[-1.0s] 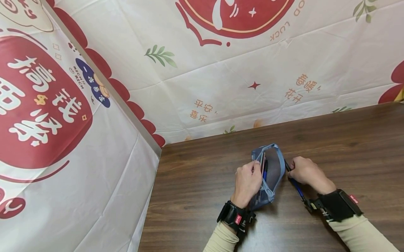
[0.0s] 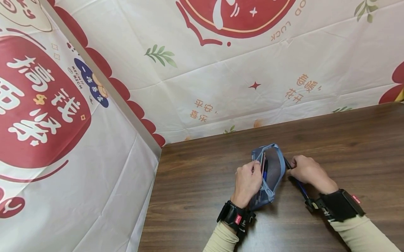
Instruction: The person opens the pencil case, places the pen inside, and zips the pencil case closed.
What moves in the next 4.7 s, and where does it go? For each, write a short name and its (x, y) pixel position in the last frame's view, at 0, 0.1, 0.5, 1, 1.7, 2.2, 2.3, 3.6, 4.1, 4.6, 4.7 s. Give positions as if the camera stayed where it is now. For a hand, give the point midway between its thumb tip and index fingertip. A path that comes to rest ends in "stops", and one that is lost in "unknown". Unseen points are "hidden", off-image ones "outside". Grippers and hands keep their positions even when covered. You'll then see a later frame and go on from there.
blue pen with black cap: (296, 179) (296, 178) (298, 171) (299, 162) (299, 156) (298, 153) (297, 152) (279, 161) (275, 165) (272, 166) (272, 166)
right hand: (298, 172) (298, 171) (300, 162) (303, 154) (305, 148) (304, 145) (304, 145) (289, 154) (284, 159) (280, 162) (280, 162)

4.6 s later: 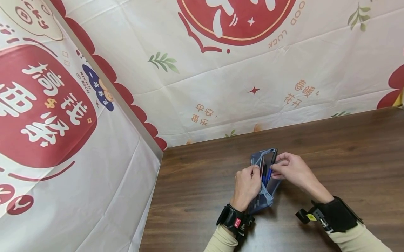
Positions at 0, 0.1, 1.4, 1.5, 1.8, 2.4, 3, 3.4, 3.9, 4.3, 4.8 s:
blue mesh pencil case: (265, 181) (265, 181) (265, 182) (265, 182) (265, 183) (266, 183) (270, 184) (272, 186) (275, 188) stops
left hand: (264, 171) (264, 171) (265, 172) (265, 172) (265, 173) (265, 173) (266, 175) (266, 177) (273, 173) (272, 173) (269, 172)
right hand: (279, 164) (278, 165) (277, 169) (277, 169) (276, 170) (285, 163) (292, 159) (290, 159) (293, 161) (296, 163) (299, 162)

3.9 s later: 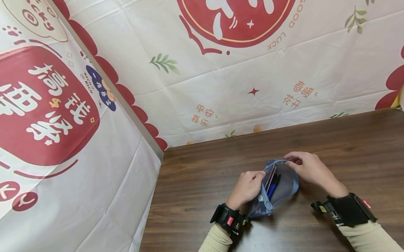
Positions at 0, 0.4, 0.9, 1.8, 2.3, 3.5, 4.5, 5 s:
blue mesh pencil case: (275, 187) (277, 187) (274, 185) (274, 172) (275, 171) (275, 174) stops
left hand: (272, 172) (271, 172) (268, 171) (246, 172) (250, 171) stops
right hand: (292, 161) (295, 162) (297, 162) (308, 157) (306, 156) (253, 165) (266, 165) (274, 164)

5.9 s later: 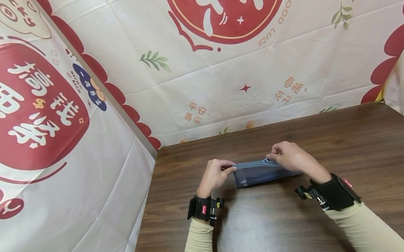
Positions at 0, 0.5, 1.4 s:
right hand: (278, 159) (289, 156) (308, 153)

